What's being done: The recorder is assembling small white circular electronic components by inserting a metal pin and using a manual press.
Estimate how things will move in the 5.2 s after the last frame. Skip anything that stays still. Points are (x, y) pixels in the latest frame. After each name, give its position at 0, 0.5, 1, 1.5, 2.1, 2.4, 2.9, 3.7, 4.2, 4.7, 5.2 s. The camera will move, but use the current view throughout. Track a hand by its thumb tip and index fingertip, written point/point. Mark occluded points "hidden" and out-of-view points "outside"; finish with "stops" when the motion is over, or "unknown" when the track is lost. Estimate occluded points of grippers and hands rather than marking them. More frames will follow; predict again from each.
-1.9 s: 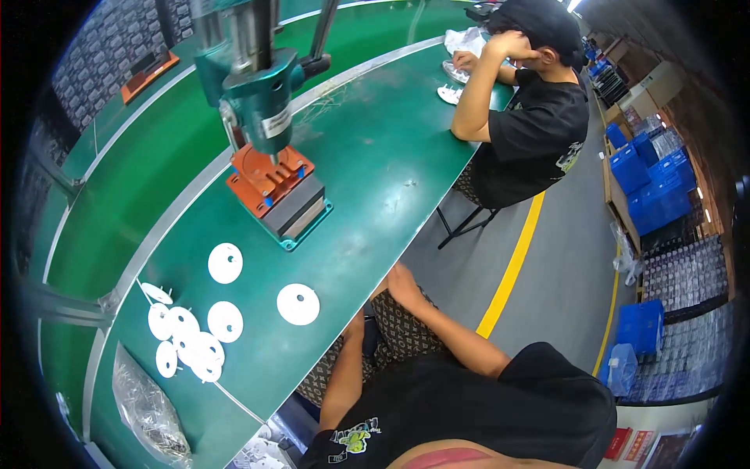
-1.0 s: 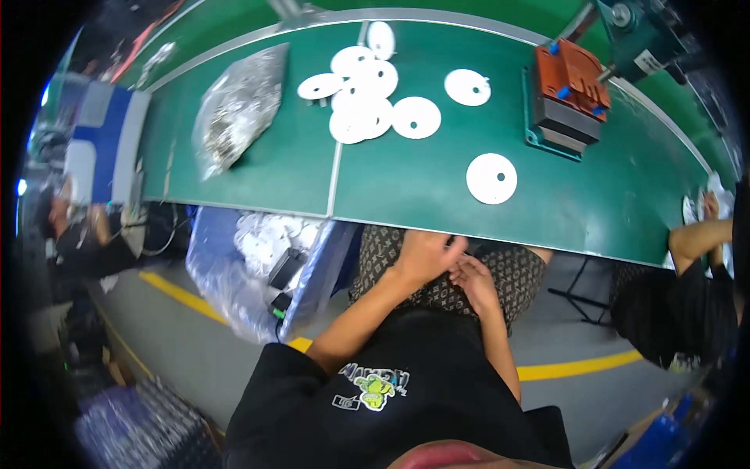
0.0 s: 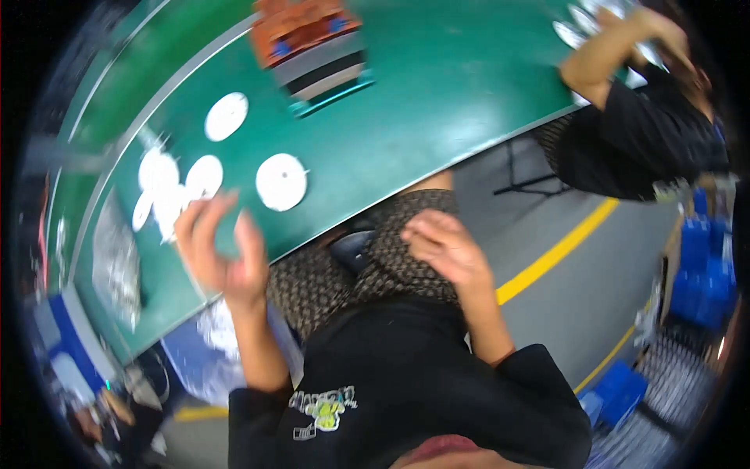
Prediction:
white plastic disc: (281, 182) (290, 193) (290, 189) (290, 191) (286, 191) (303, 91) (312, 10) (304, 19) (292, 7) (226, 78) (226, 78)
left hand: (235, 213)/(224, 200) (302, 207)/(299, 178) (308, 209)/(302, 179) (307, 208)/(301, 180) (299, 206)/(292, 180) (281, 127)/(286, 100) (315, 55)/(309, 25) (299, 42)/(295, 26) (308, 39)/(281, 11) (306, 57)/(260, 20) (263, 104)/(234, 51)
right hand: (420, 223)/(412, 226) (326, 156)/(320, 150) (329, 167)/(323, 158) (322, 170)/(315, 163) (321, 173)/(310, 149) (346, 145)/(339, 127) (359, 120)/(372, 91) (316, 115)/(353, 39) (315, 114)/(350, 40) (313, 114)/(348, 47) (287, 157)/(322, 93)

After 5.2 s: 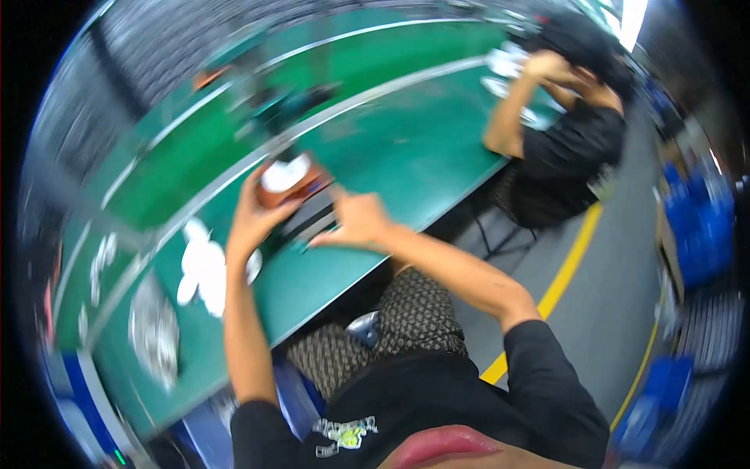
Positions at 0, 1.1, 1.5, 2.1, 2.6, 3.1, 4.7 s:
white plastic disc: (285, 174) (285, 174) (285, 174) (285, 174) (292, 173) (312, 218) hidden
press lever with red knob: hidden (261, 40) (290, 46) (265, 32) (265, 32) (265, 32) hidden
left hand: (300, 206)/(271, 167) outside (301, 5)/(320, 4) (280, 218)/(255, 194) (278, 204)/(270, 182) (286, 215)/(278, 212) (224, 264)/(233, 234)
right hand: (315, 247)/(335, 199) (298, 256)/(315, 197) (305, 257)/(321, 202) (311, 262)/(326, 203) (314, 246)/(325, 196) (301, 260)/(316, 202) (398, 112)/(394, 103)

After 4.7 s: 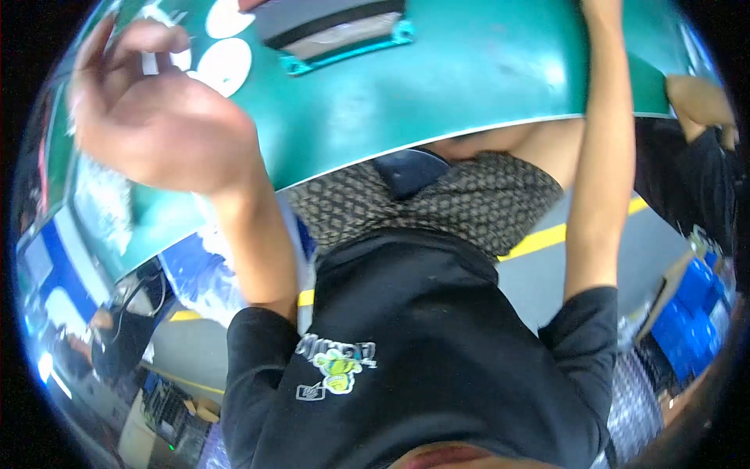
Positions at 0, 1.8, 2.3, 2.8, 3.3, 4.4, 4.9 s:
white plastic disc: (224, 66) (296, 105) (337, 134) (335, 135) (327, 138) outside outside
black rectangular device: hidden (368, 226) (291, 262) hidden hidden hidden hidden
left hand: (111, 138)/(138, 53) (289, 143)/(284, 98) (362, 164)/(336, 106) (361, 161)/(335, 107) (345, 168)/(325, 107) outside unknown

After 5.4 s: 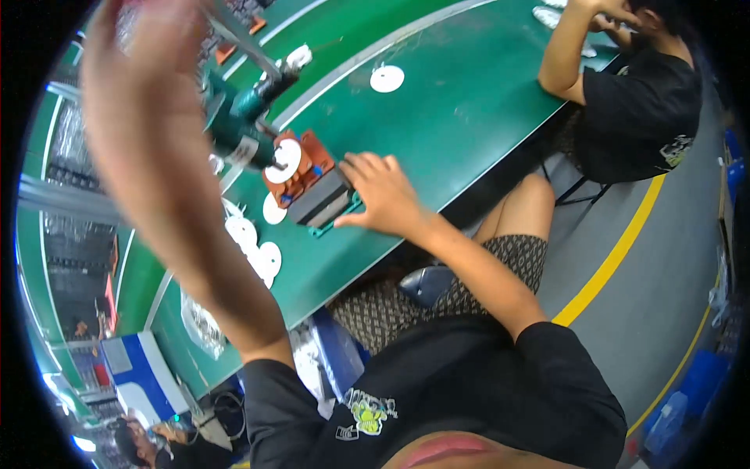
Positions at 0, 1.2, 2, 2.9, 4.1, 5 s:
white plastic disc: (284, 161) (282, 168) (356, 199) (397, 83) (385, 79) (385, 79)
press lever with red knob: (234, 35) (263, 30) stops
left hand: (173, 101)/(161, 36) (290, 191)/(273, 173) (347, 202)/(347, 196) (381, 209)/(381, 186) (332, 388)/(321, 388) (336, 365)/(320, 363)
right hand: (338, 224)/(342, 166) (339, 227)/(343, 171) (354, 218)/(357, 194) (395, 93)/(402, 68) (426, 145)/(427, 117) (451, 129)/(450, 108)

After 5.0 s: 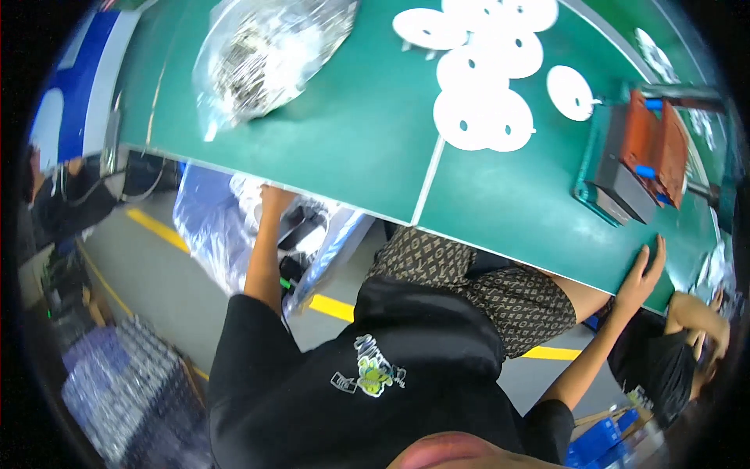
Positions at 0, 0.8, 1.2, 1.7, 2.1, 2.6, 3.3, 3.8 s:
handful of white plastic discs: hidden (246, 182) (249, 178) (287, 162) (408, 28) (383, 27) stops
left hand: (295, 189)/(281, 171) (281, 190)/(279, 182) (248, 183)/(242, 179) (279, 182)/(261, 153) (413, 39)/(414, 3) (385, 45)/(398, 5) (378, 50)/(385, 24) (257, 38)/(257, 19)
right hand: (648, 248)/(659, 236) (643, 245)/(658, 234) (633, 234)/(649, 223) (637, 236)/(654, 227) (633, 244)/(652, 235) stops

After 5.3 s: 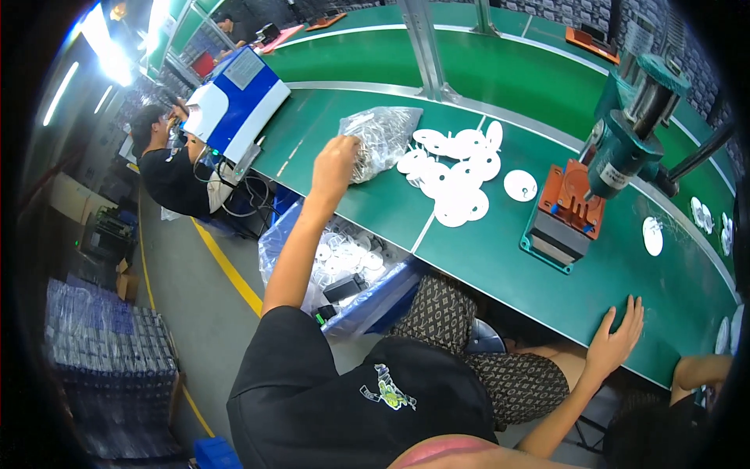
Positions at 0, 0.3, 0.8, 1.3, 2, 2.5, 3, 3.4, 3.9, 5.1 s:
bunch of metal pins: (357, 147) (345, 149) (541, 261) (526, 268) (526, 269) hidden hidden hidden hidden hidden
metal pin: hidden hidden hidden hidden (537, 261) (506, 263) (509, 268) (504, 267) (514, 269) hidden
white plastic disc: hidden hidden hidden hidden hidden (463, 197) (463, 197) (460, 182) (521, 249) (526, 256)
left hand: (355, 148)/(355, 146) (345, 152)/(345, 147) (535, 254)/(544, 249) (522, 257)/(535, 249) (526, 261)/(528, 253) (498, 263)/(496, 267) (458, 207)/(458, 189) (441, 185)/(445, 175) (489, 238)/(515, 239) (502, 251)/(523, 249)
right hand: (616, 311)/(633, 298) (615, 310)/(630, 298) (553, 264)/(534, 236) (550, 264)/(542, 242) (546, 264)/(537, 241) (518, 271)/(505, 259) (519, 272)/(516, 267) (514, 270)/(514, 265) (516, 281)/(525, 272) (506, 281)/(524, 265)

